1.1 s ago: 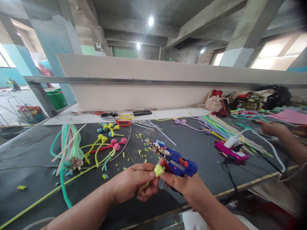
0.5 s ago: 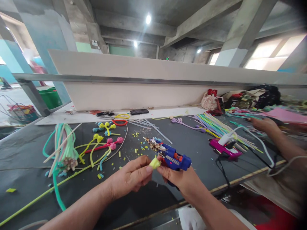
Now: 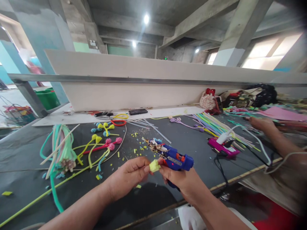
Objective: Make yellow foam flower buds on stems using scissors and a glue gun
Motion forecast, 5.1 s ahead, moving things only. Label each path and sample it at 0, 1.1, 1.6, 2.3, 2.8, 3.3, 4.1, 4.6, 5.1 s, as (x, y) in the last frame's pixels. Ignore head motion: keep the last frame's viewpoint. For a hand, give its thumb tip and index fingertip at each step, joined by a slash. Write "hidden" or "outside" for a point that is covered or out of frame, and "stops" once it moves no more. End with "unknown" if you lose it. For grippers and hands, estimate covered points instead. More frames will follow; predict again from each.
blue hot glue gun: (174, 158) (175, 160) (182, 162) (176, 176) (174, 177) (177, 178) (177, 177) (173, 174) (176, 177)
yellow foam flower bud on stem: (154, 167) (154, 168) (144, 161) (137, 156) (137, 157) (139, 163) (141, 164) (142, 162) (134, 161)
left hand: (152, 166)/(150, 177) (153, 167)/(152, 178) (144, 160)/(141, 169) (139, 157)/(133, 163) (137, 159)/(134, 165) (139, 162)/(136, 170) (139, 162)/(136, 169) (140, 159)/(138, 167) (135, 161)/(130, 167)
right hand: (156, 169)/(157, 165) (159, 164)/(158, 166) (163, 166)/(163, 169) (165, 182)/(169, 186) (165, 186)/(167, 186) (171, 184)/(170, 174) (174, 187)/(174, 185) (171, 184)/(172, 180) (169, 187)/(169, 176)

